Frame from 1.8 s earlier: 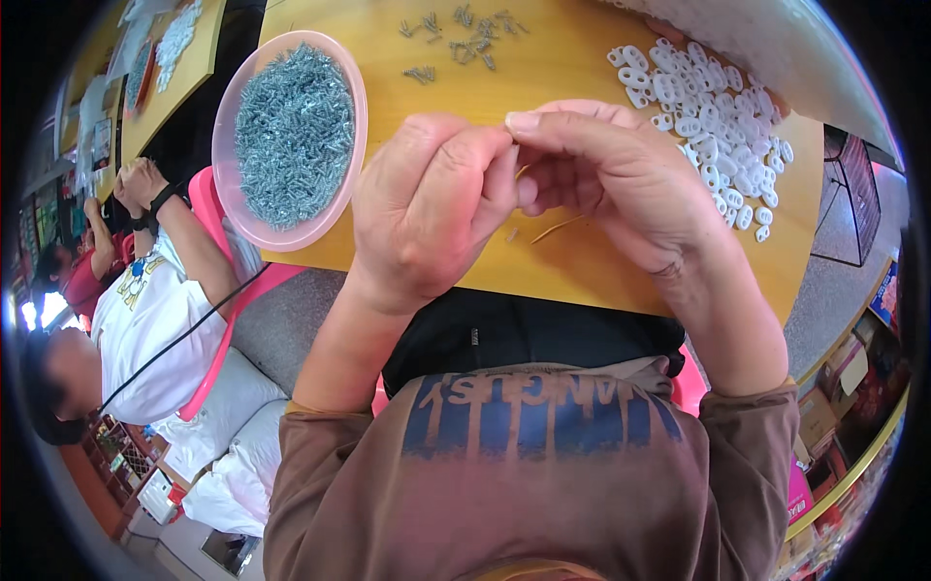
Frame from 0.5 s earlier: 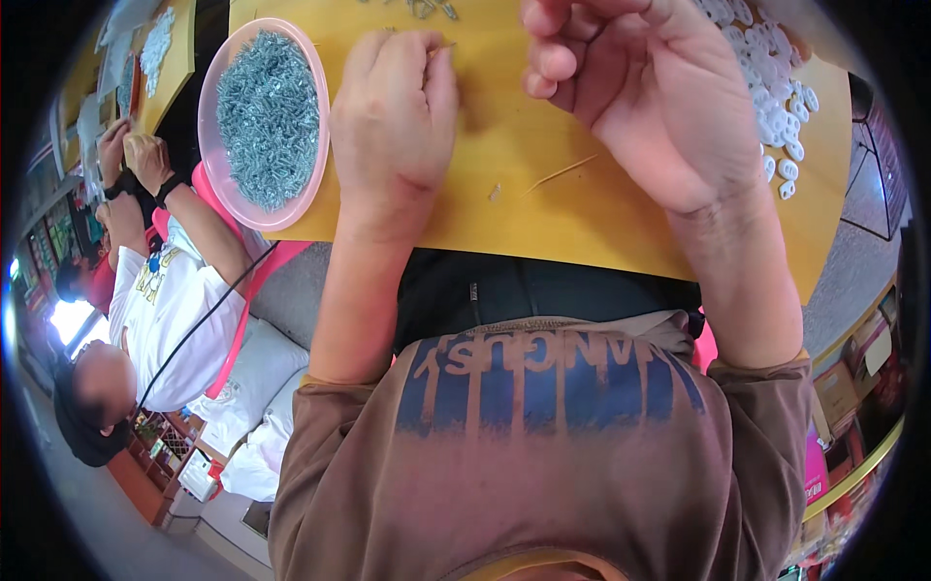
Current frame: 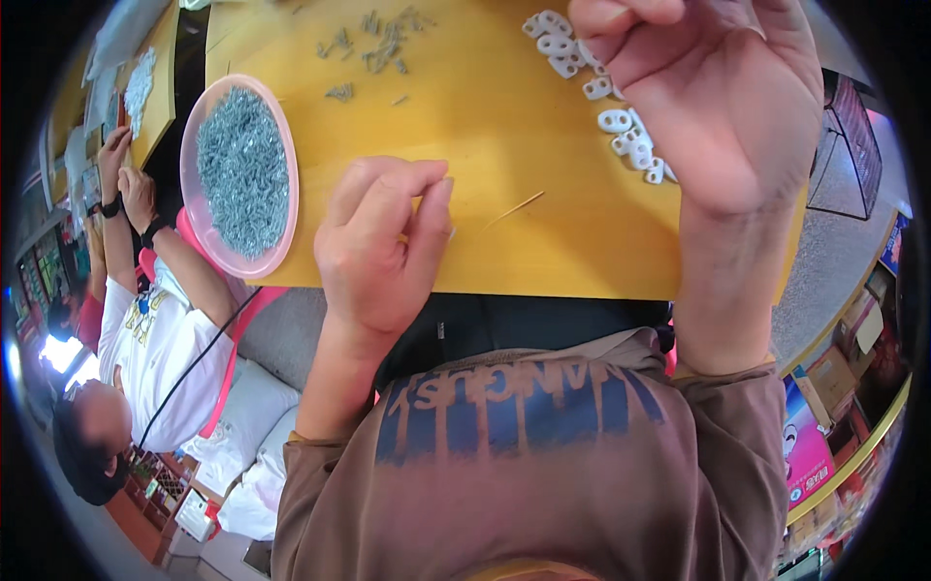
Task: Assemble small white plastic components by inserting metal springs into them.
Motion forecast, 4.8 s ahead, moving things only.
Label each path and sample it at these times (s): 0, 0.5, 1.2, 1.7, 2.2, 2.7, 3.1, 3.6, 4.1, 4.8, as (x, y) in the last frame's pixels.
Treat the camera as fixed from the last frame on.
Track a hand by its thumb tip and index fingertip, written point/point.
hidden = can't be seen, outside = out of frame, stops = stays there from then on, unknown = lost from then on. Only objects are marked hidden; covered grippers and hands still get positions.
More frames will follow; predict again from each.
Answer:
white plastic two-hole insert: (532, 26) (532, 26) (538, 24) outside outside (419, 14) (419, 20) (453, 43) (459, 66) (439, 71)
small metal spring: hidden hidden hidden hidden hidden outside (486, 0) (469, 58) (463, 77) (451, 81)
left hand: (438, 185)/(436, 174) (525, 138)/(523, 122) (537, 42)/(537, 24) (488, 1)/outside outside (380, 18)/outside (367, 34)/outside (405, 58)/(429, 1) (414, 66)/(436, 20) (406, 83)/(406, 33)

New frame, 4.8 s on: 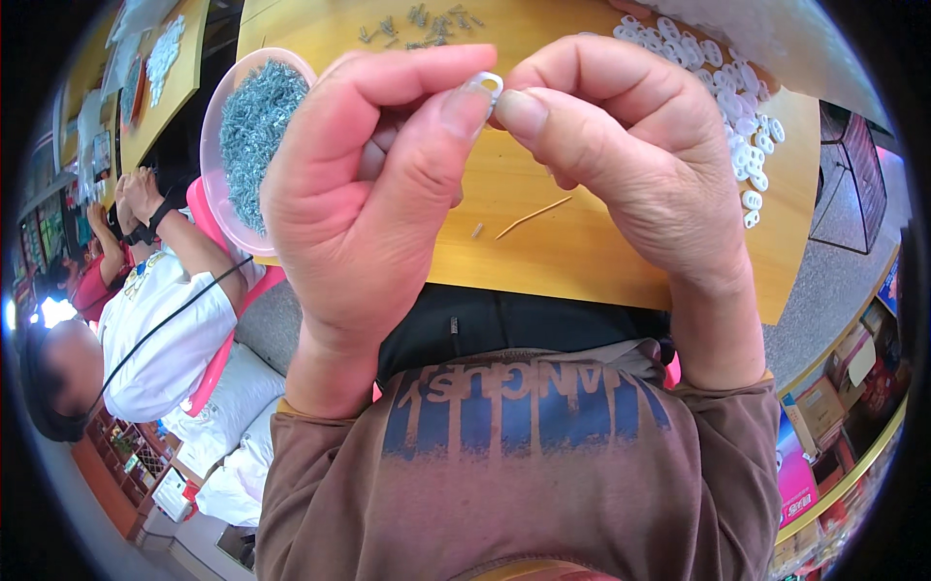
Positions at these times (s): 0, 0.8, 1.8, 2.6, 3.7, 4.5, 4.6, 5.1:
white plastic two-hole insert: (486, 90) (473, 96) (462, 129) (390, 152) (473, 158) (527, 154) (527, 154) hidden
small metal spring: (500, 106) (486, 109) (481, 128) (410, 148) (495, 158) (555, 158) (555, 158) hidden
white oval plastic housing: (586, 39) (586, 39) (586, 39) (586, 39) (629, 63) (610, 87) (610, 86) (595, 102)
left hand: (457, 102)/(463, 51) (445, 107)/(455, 63) (423, 117)/(443, 79) (371, 157)/(383, 128) (446, 155)/(454, 125) (494, 145)/(513, 103) unknown
right hand: (518, 114)/(509, 111) (504, 123)/(513, 112) (484, 145)/(489, 125) (652, 39)/(649, 27) (668, 63)/(629, 45) (660, 79)/(603, 56) (657, 81)/(603, 57) (630, 82)/(573, 84)

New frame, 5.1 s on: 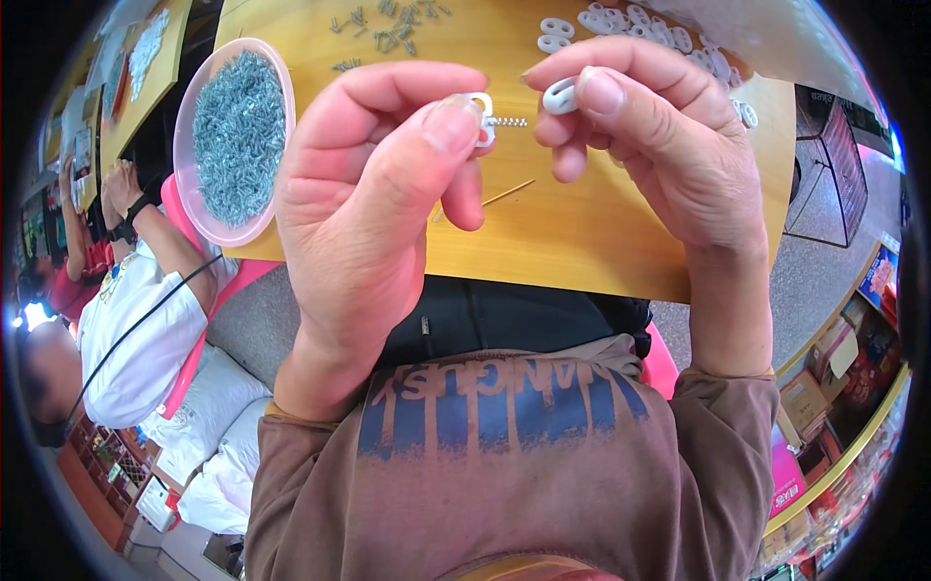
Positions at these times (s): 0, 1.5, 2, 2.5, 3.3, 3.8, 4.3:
white plastic two-hole insert: hidden (511, 120) (520, 122) (510, 126) (497, 125) stops
white oval plastic housing: (561, 96) (556, 132) (552, 123) (544, 125) (535, 126) stops
right hand: (594, 68)/(538, 73) (575, 128)/(544, 91) (575, 126)/(561, 83) (588, 108)/(554, 81) (598, 107)/(548, 83) unknown

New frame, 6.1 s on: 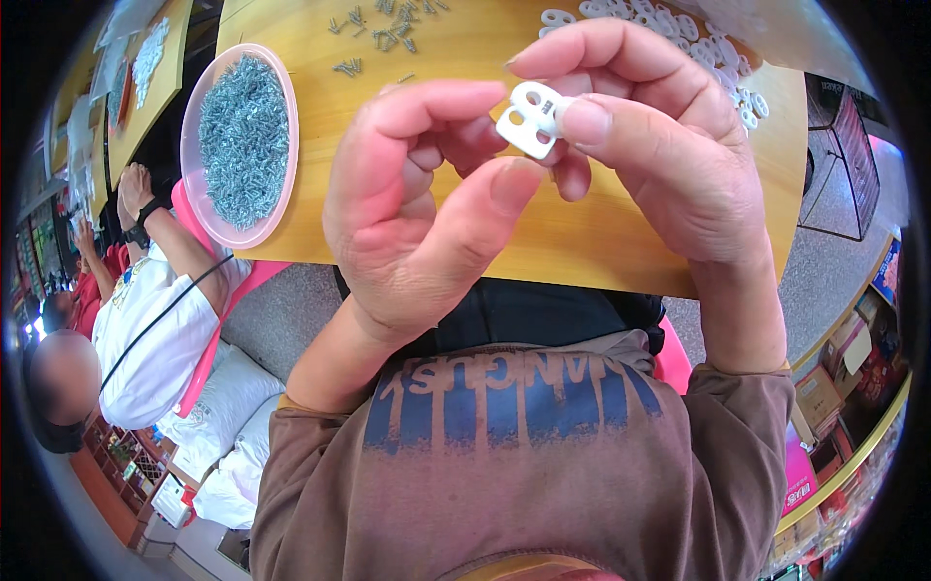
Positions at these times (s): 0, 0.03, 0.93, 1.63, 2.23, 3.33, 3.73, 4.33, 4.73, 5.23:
white plastic two-hole insert: (521, 134) (523, 136) (523, 158) (520, 159) (519, 165) (542, 226) (553, 228) (542, 197) (530, 184) (561, 138)
white oval plastic housing: (541, 109) (543, 111) (532, 130) (519, 132) (518, 139) (545, 199) (554, 212) (543, 173) (532, 160) (564, 118)
left hand: (531, 177)/(487, 80) (526, 179)/(485, 78) (514, 181)/(500, 93) (526, 187)/(488, 72) (526, 194)/(493, 81) (520, 262)/(508, 174) (535, 245)/(528, 198) (534, 223)/(515, 147) (516, 203)/(502, 132) (470, 188)/(442, 113)
right hand: (591, 94)/(534, 61) (595, 89)/(541, 58) (553, 189)/(550, 101) (564, 183)/(525, 103) (569, 183)/(532, 115) (561, 233)/(557, 179) (566, 241)/(557, 195) (572, 223)/(542, 149) (570, 198)/(543, 123) (602, 121)/(571, 94)

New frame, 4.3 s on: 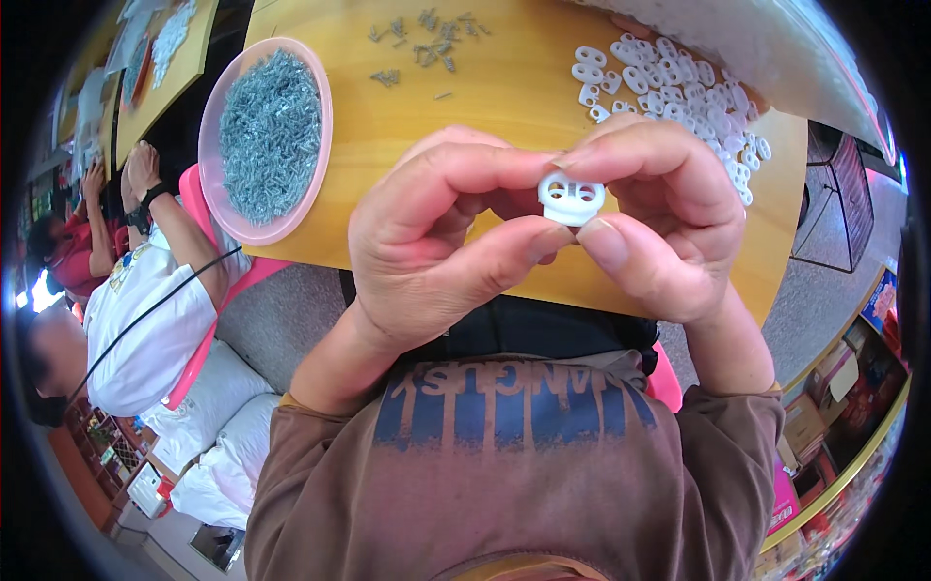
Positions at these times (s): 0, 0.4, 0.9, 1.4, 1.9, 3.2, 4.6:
white plastic two-hole insert: (569, 216) (558, 203) (589, 160) (618, 129) (643, 170) (673, 194) (604, 198)
white oval plastic housing: (572, 193) (562, 179) (593, 140) (625, 112) (650, 149) (683, 171) (611, 179)
left hand: (557, 242)/(546, 164) (542, 221)/(533, 149) (491, 203)/(471, 125) (502, 125)/(451, 41) (499, 130)/(448, 52) (498, 127)/(452, 64) (587, 210)/(585, 139)
right hand: (597, 244)/(573, 169) (597, 219)/(576, 143) (630, 146)/(600, 118) (662, 117)/(635, 89) (695, 156)/(668, 120) (714, 190)/(688, 143) (648, 195)/(632, 152)

